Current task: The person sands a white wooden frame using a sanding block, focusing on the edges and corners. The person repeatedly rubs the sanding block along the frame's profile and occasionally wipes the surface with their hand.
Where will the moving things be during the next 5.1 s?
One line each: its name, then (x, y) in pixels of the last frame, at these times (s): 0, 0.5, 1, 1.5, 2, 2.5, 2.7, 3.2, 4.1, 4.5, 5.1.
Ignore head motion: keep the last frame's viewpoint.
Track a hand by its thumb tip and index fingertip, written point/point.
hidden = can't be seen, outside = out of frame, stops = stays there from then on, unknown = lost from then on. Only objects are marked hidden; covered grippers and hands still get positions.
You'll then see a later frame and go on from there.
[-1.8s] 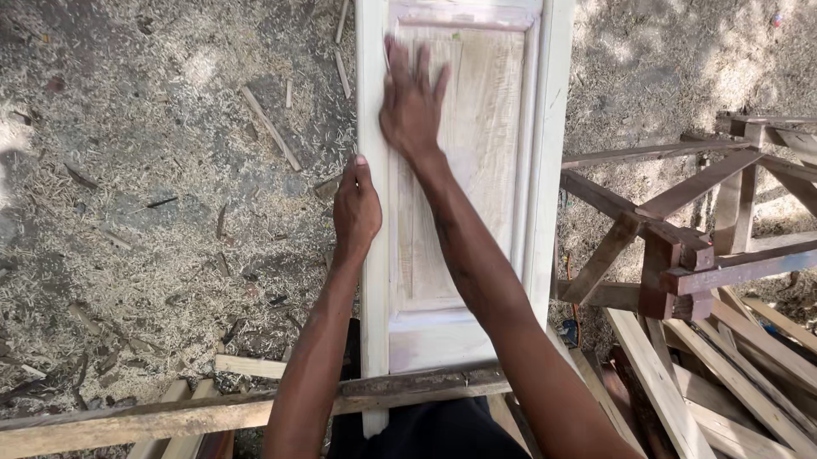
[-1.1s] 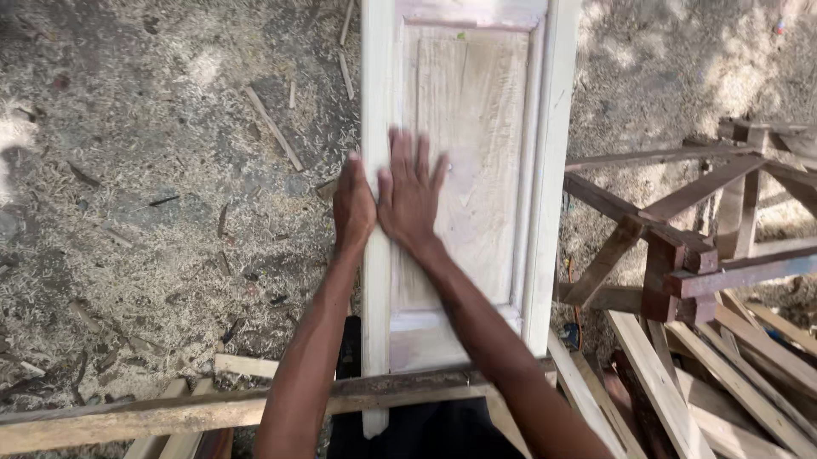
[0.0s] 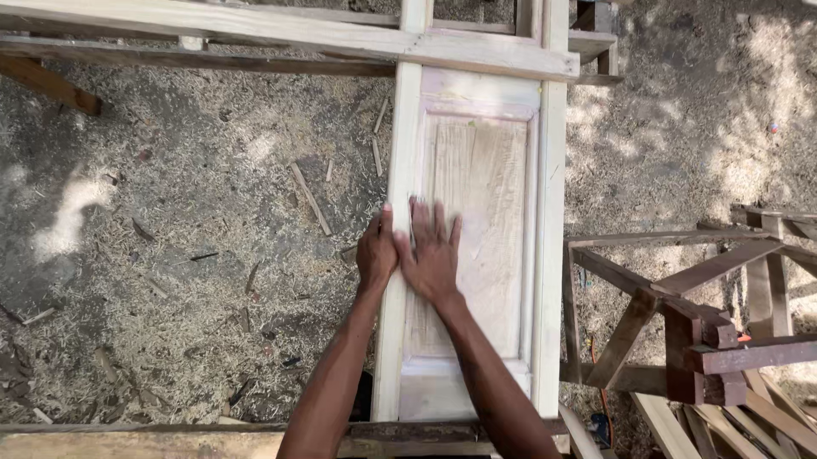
folded sandpaper sanding block: (412, 208) (419, 143) (418, 286) (424, 206) (425, 134) (412, 288) (423, 167) (413, 299) (419, 261) (419, 251) (419, 236)
left hand: (385, 208)/(386, 216) (398, 213)/(381, 217) (400, 207)/(386, 217) stops
right hand: (399, 238)/(415, 204) (406, 174)/(421, 150) (392, 325)/(416, 287) (407, 245)/(420, 216) (403, 168)/(426, 141) (393, 327)/(413, 287) (401, 198)/(422, 167) (389, 339)/(415, 298) (395, 296)/(416, 262) unknown

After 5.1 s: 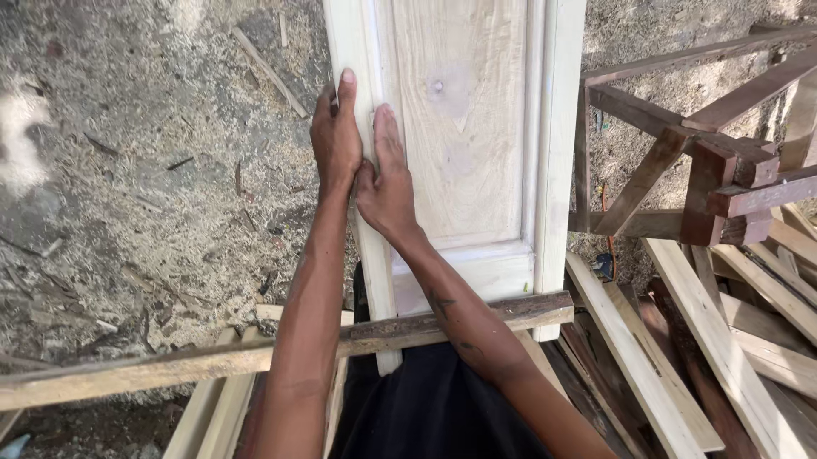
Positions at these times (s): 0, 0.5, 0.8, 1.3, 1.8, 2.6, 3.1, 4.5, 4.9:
folded sandpaper sanding block: (379, 120) (373, 72) (371, 75) (380, 73) (374, 67) (379, 84) (369, 42) hidden (369, 145)
right hand: (371, 162)/(383, 108) (366, 77)/(383, 26) (364, 80)/(379, 23) (380, 81)/(387, 22) (373, 79)/(387, 24) (383, 91)/(383, 49) (374, 58)/(376, 4) outside (374, 156)/(383, 117)

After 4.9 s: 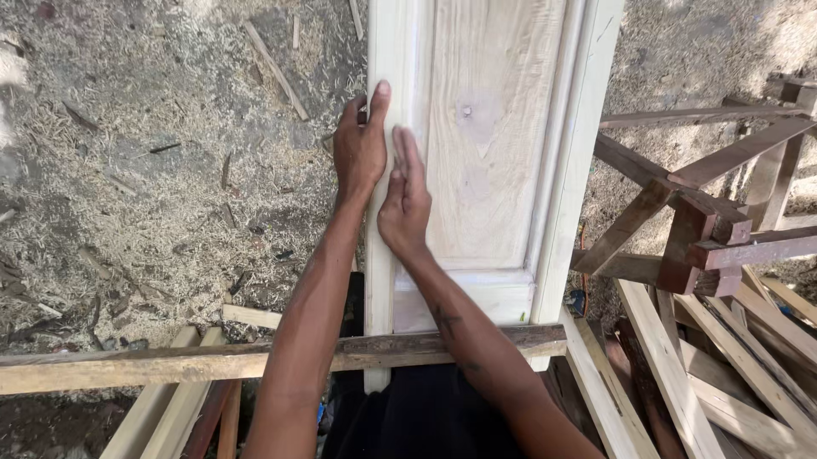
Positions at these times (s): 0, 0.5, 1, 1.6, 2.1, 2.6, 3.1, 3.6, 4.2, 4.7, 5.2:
folded sandpaper sanding block: (397, 153) hidden hidden hidden hidden hidden (398, 224) (397, 232) (413, 262) (417, 244) (416, 244)
left hand: (381, 86)/(368, 97) (380, 95)/(364, 99) (382, 95)/(368, 101) (382, 92)/(373, 98) (382, 99)/(371, 102) (378, 100)/(374, 114) (382, 127)/(378, 135) (369, 233)/(361, 219) (381, 256)/(361, 231) (377, 251)/(363, 232) (377, 247)/(358, 229)
right hand: (400, 165)/(415, 127) (400, 152)/(417, 112) (395, 196)/(410, 155) (378, 156)/(407, 105) (404, 127)/(422, 80) (397, 212)/(410, 161) (377, 256)/(395, 213) (404, 255)/(402, 215) (402, 278)/(410, 245) (417, 262)/(413, 233) (407, 258)/(406, 230)

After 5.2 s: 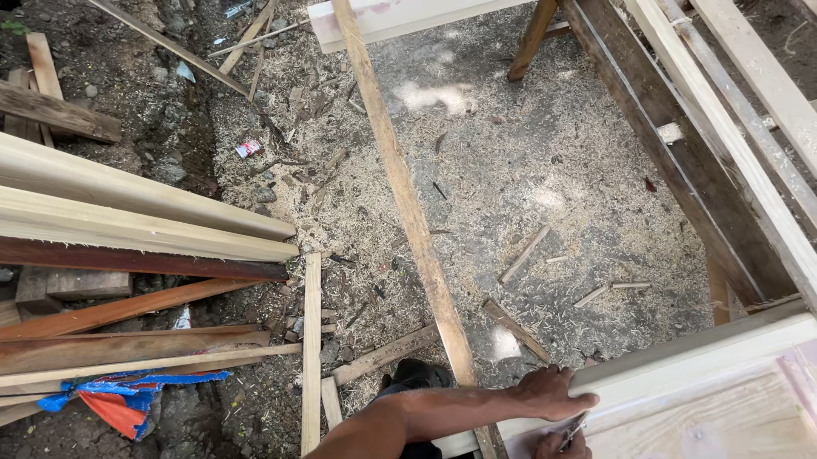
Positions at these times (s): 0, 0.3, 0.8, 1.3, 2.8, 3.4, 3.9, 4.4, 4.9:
folded sandpaper sanding block: (572, 431) (567, 423) (564, 427) hidden hidden (599, 418) (586, 421) (605, 410) (613, 405)
left hand: (595, 402)/(565, 377) (594, 402)/(564, 379) (594, 402)/(564, 376) (576, 427)/(562, 372) (578, 427)/(582, 361) (599, 380)/(575, 370) (609, 385)/(584, 374) (603, 379)/(576, 377) (604, 376)/(580, 375)
right hand: (558, 428)/(575, 417) (556, 415)/(557, 399) (568, 421)/(573, 415) (541, 429)/(540, 430) (555, 425)/(572, 429) (581, 425)/(596, 423) (574, 430)/(593, 424) (584, 420)/(602, 417) (600, 416)/(620, 411)

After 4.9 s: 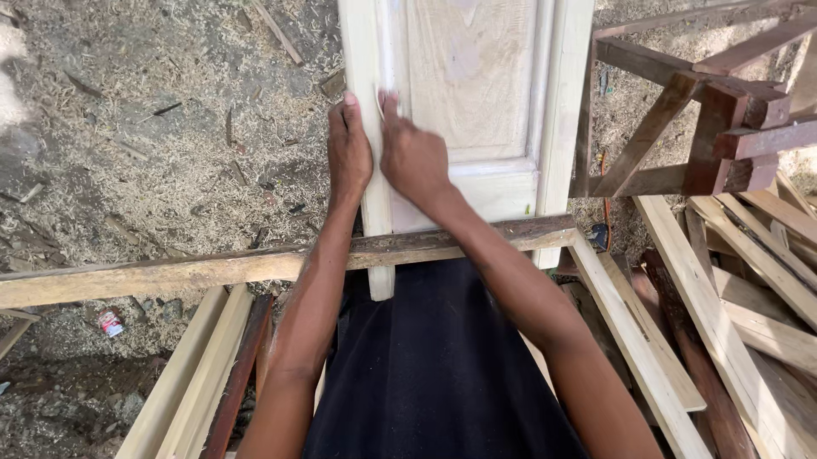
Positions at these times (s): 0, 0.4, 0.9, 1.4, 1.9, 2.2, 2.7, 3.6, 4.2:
folded sandpaper sanding block: (380, 103) (381, 91) (381, 107) (378, 67) (380, 67) hidden hidden (422, 113) (535, 70)
left hand: (344, 99)/(354, 108) (347, 99)/(350, 104) (346, 98)/(349, 102) (347, 92)/(351, 98) (348, 98)/(346, 101) (351, 95)/(344, 101) (351, 103)/(350, 107) (347, 101)/(348, 109) (380, 201)/(347, 201)
right hand: (388, 128)/(391, 94) (392, 115)/(391, 77) (384, 128)/(386, 95) (378, 67)/(387, 80) (374, 66)/(385, 81) outside (380, 24)/(388, 35) (423, 97)/(423, 95) (551, 45)/(554, 52)

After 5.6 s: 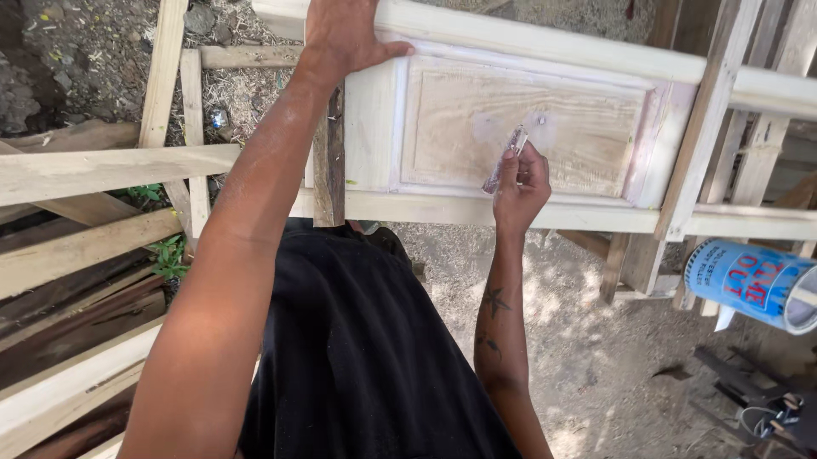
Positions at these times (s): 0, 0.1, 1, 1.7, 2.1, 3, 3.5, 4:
folded sandpaper sanding block: (507, 159) (506, 145) (404, 53) (416, 60) (392, 52) (366, 50) (386, 46) (398, 50)
right hand: (509, 155)/(515, 144) (508, 132)/(514, 121) (421, 58)/(403, 44) (444, 71)/(415, 55) (413, 53)/(381, 43) (396, 52)/(362, 39) (416, 43)/(383, 34) (413, 64)/(389, 38)

